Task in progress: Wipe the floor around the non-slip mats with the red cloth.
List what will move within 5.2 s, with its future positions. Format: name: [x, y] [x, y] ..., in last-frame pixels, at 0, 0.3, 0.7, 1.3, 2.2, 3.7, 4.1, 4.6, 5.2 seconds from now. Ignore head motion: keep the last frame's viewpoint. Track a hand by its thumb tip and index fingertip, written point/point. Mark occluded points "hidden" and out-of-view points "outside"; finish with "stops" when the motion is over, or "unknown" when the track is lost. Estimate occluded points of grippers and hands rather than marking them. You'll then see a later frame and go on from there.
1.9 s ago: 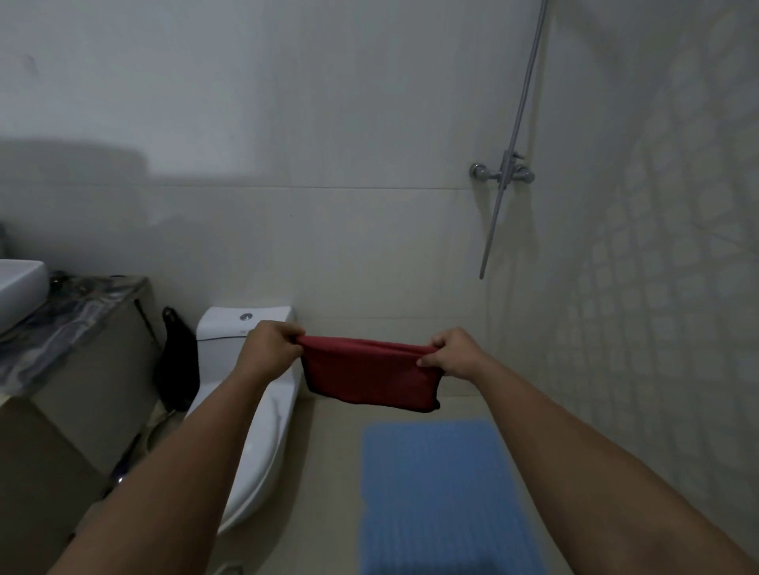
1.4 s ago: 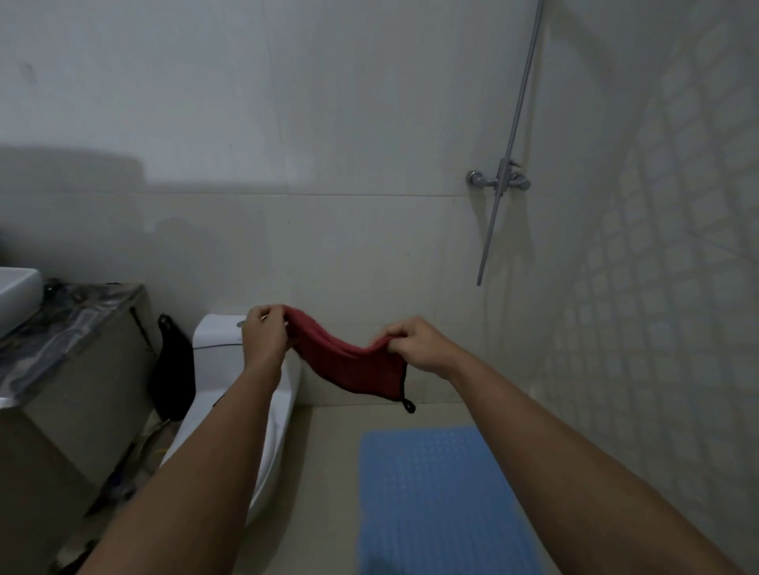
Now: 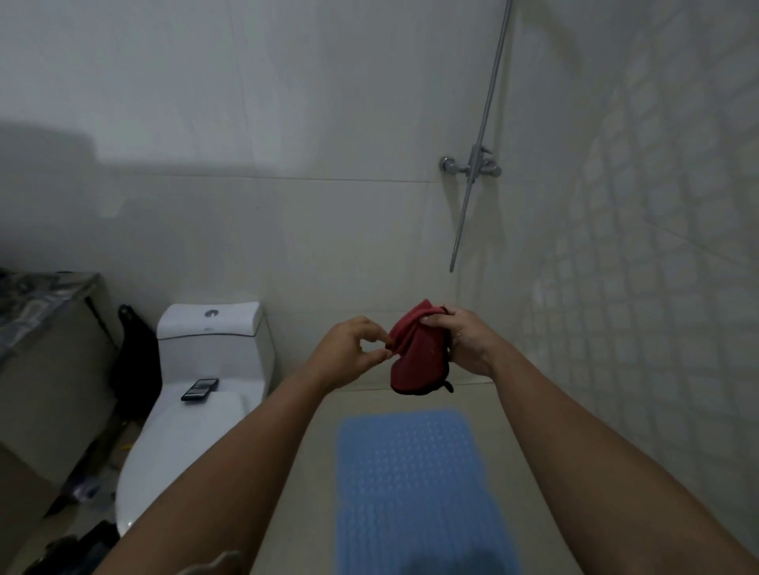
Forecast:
red cloth with black trim: [420, 351] [434, 357] [434, 349] [394, 449] [336, 495] [326, 484] [322, 459] [319, 444] [343, 413]
left hand: [392, 353]/[392, 342] [405, 357]/[399, 354] [399, 320]/[401, 323] [358, 430]/[361, 430] outside [352, 546]/[327, 540] [352, 490]/[340, 483] [351, 482]/[338, 471] [350, 477]/[337, 467]
right hand: [418, 321]/[417, 316] [430, 327]/[426, 324] [447, 332]/[447, 329] [400, 437]/[390, 440] [338, 497]/[340, 498] [328, 499]/[325, 486] [323, 469]/[322, 457] [317, 455]/[315, 447] [346, 425]/[347, 419]

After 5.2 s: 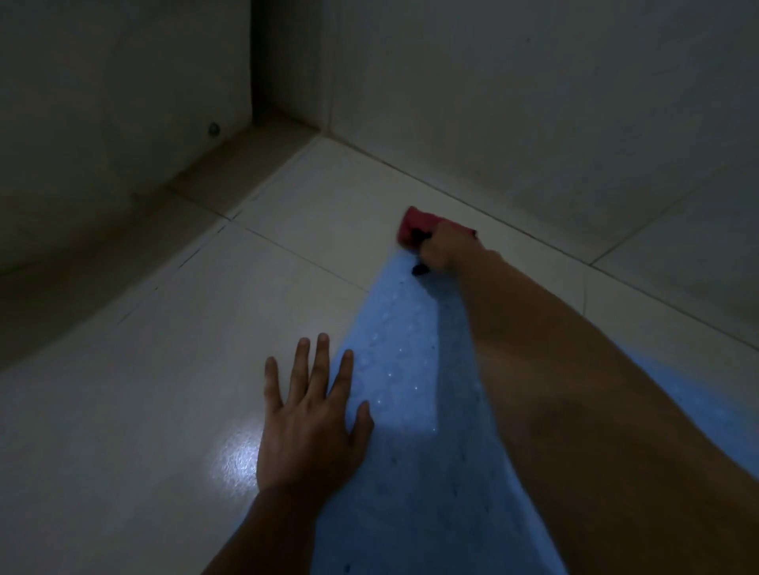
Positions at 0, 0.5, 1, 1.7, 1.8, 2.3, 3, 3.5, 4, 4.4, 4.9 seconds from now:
red cloth with black trim: [429, 229] [478, 255] [580, 310] [576, 302] [604, 311] [747, 397] outside outside outside outside outside
left hand: [364, 404]/[343, 352] [371, 401]/[348, 349] [394, 424]/[350, 356] [524, 474]/[491, 410] [522, 474]/[491, 409] [521, 467]/[492, 401] [543, 481]/[505, 404] outside/[564, 536] outside outside outside
right hand: [423, 264]/[432, 253] [478, 273]/[474, 263] [566, 325]/[559, 322] [586, 314]/[585, 319] [613, 323]/[618, 333] [733, 431]/[749, 422] outside outside outside outside outside

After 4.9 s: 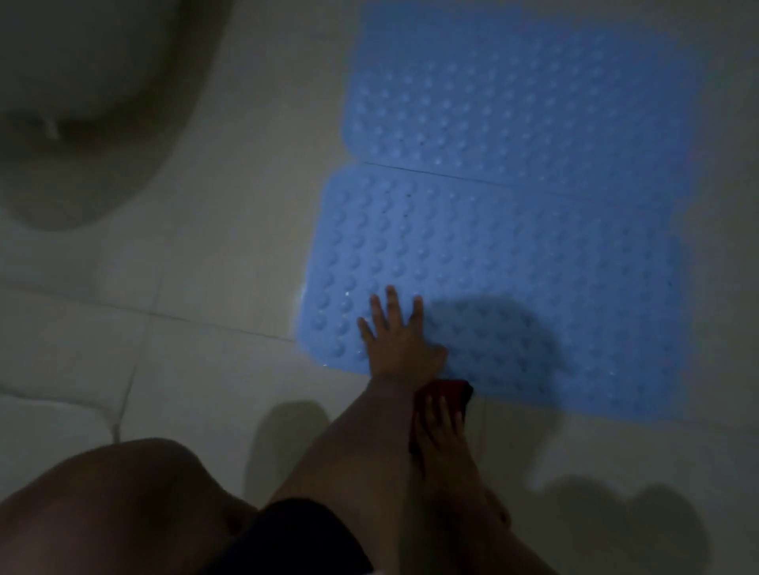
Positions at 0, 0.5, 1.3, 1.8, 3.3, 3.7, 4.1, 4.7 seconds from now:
red cloth with black trim: [441, 403] [326, 359] [278, 241] [305, 139] hidden hidden hidden hidden
left hand: [440, 349]/[416, 298] [308, 351]/[296, 319] [280, 326]/[269, 296] [331, 280]/[305, 261] unknown
right hand: [416, 453]/[415, 415] [302, 421]/[297, 401] [292, 270]/[279, 241] [311, 167]/[306, 143] unknown

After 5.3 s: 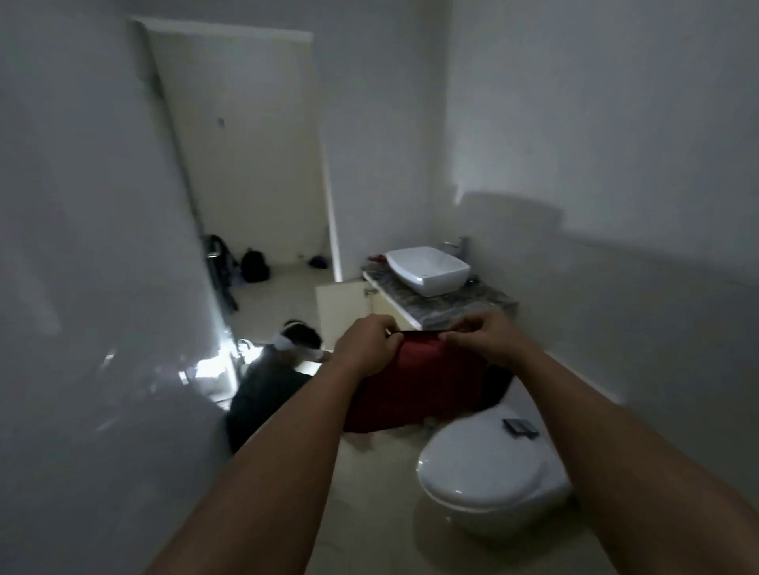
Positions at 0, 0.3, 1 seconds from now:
red cloth with black trim: [421, 382] [272, 372] outside
left hand: [403, 336]/[400, 339] [235, 308]/[231, 312] outside
right hand: [443, 343]/[448, 341] [279, 304]/[286, 308] outside

